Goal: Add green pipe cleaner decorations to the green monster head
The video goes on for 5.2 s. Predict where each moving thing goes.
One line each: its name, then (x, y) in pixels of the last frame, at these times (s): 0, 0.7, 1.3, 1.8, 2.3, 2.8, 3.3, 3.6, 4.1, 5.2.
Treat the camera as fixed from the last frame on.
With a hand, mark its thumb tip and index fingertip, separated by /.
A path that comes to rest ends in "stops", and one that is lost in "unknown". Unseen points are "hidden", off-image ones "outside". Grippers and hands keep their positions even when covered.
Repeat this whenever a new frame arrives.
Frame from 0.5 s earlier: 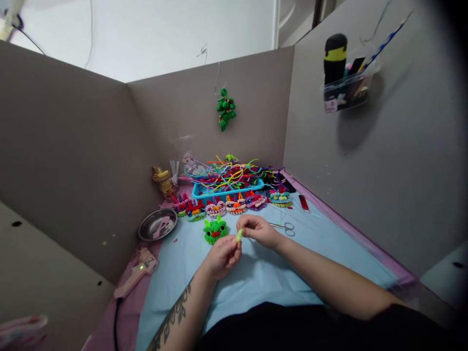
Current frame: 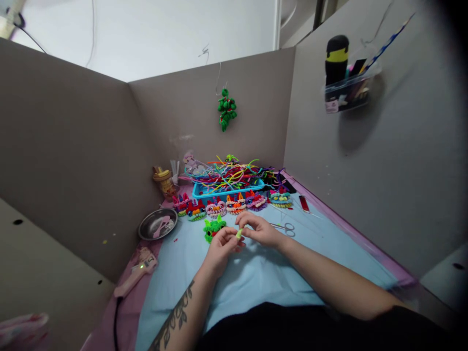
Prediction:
light green pipe cleaner piece: (239, 234) (235, 232) (236, 232) (232, 228) (233, 229) (232, 231) (236, 237) (237, 239) (238, 238) (225, 228)
left hand: (239, 238)/(238, 234) (240, 237)/(237, 235) (243, 239)/(240, 239) (239, 234)/(237, 235) (241, 234)/(238, 235) (239, 237)/(236, 236) (241, 244)/(240, 242) (241, 245)/(240, 244) (242, 244)/(241, 245) (230, 232)/(229, 228)
right hand: (242, 232)/(242, 232) (269, 195)/(263, 191) unknown

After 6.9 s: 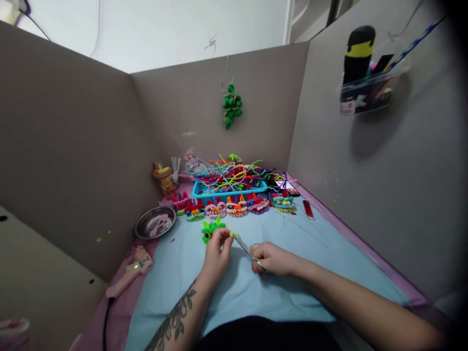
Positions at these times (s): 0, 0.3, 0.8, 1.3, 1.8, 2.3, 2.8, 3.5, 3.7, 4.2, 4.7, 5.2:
small metal scissors: (249, 254) (249, 253) (252, 257) (252, 257) (250, 255) (252, 248) (278, 228) (286, 231) stops
right hand: (253, 269)/(260, 276) (251, 267)/(260, 273) (258, 273)/(258, 278) (257, 275)/(257, 279) (254, 271)/(257, 274) (254, 265)/(254, 266) (283, 230)/(282, 234) (239, 232)/(238, 234) (239, 232)/(240, 235) (236, 240)/(234, 239) (238, 241)/(238, 245) (237, 242)/(237, 246)

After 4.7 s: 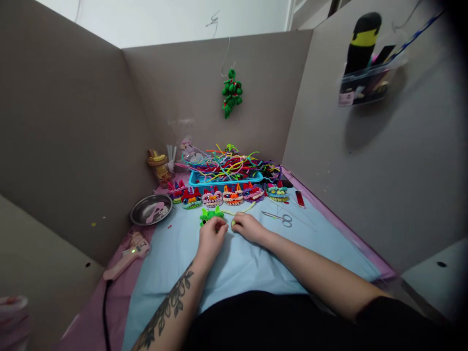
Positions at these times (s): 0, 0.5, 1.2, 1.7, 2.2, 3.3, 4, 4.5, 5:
left hand: (226, 226)/(226, 228) (226, 227)/(226, 228) (226, 225)/(225, 226) (229, 226)/(229, 225) (224, 222)/(222, 221) (226, 222)/(227, 223) (228, 223)/(227, 227) (225, 219)/(225, 217) (224, 218)/(222, 219)

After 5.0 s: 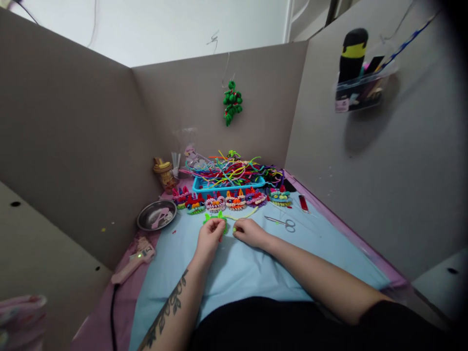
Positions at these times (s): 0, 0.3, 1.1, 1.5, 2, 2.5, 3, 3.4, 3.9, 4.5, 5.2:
light green pipe cleaner piece: (234, 229) (235, 225) (235, 229) (235, 227) (245, 217) (245, 219) (246, 218) (244, 218) (242, 221) stops
pink hot glue gun: (136, 261) (136, 261) (136, 261) (136, 261) (136, 261) (136, 262) (136, 255) (195, 236) (219, 241) stops
left hand: (226, 224)/(226, 225) (233, 230)/(235, 230) (234, 229)/(234, 238) (234, 229)/(235, 237) (202, 239)/(203, 236) (139, 267)/(128, 263) (138, 256)/(138, 254) (208, 242)/(203, 223) (230, 250)/(226, 229) stops
right hand: (237, 234)/(236, 236) (233, 230)/(234, 230) (237, 224)/(238, 227) (237, 223)/(236, 225) (245, 215)/(248, 216) (247, 216)/(251, 216) (247, 216)/(250, 217) (245, 216)/(247, 217) (243, 217)/(246, 218) stops

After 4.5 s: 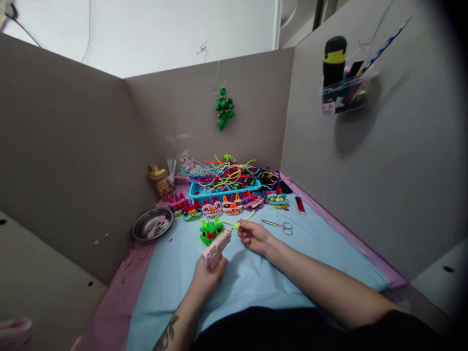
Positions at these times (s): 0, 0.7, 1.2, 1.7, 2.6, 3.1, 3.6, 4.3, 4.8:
light green pipe cleaner piece: (237, 226) (237, 227) (237, 226) (237, 226) (238, 227) (239, 229) (239, 227) (244, 220) (228, 226)
pink hot glue gun: (216, 249) (218, 249) (218, 249) (219, 249) (217, 250) (217, 250) (219, 251) (206, 255) (132, 274)
left hand: (226, 258)/(226, 234) (226, 259)/(225, 236) (226, 260)/(226, 235) (227, 261)/(228, 237) (226, 261)/(229, 237) (227, 260)/(229, 236) (229, 262)/(231, 239) (199, 264)/(197, 245) (128, 278)/(128, 274)
right hand: (238, 223)/(242, 224) (238, 223)/(242, 225) (238, 223)/(241, 226) (238, 223)/(242, 224) (238, 224)/(242, 226) (238, 224)/(241, 226) (239, 225)/(239, 225) (246, 217)/(248, 217) (228, 222)/(232, 225)

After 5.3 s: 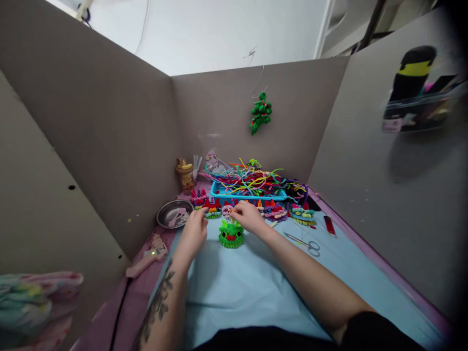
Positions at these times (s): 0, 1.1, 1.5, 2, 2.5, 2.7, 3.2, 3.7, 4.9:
left hand: (203, 222)/(207, 211) (236, 250)/(222, 210) (235, 252)/(220, 210) (231, 243)/(217, 208) (237, 246)/(219, 210) (237, 246)/(220, 210) stops
right hand: (230, 214)/(234, 219) (230, 220)/(235, 225) (230, 218)/(231, 221) (230, 223)/(228, 223) stops

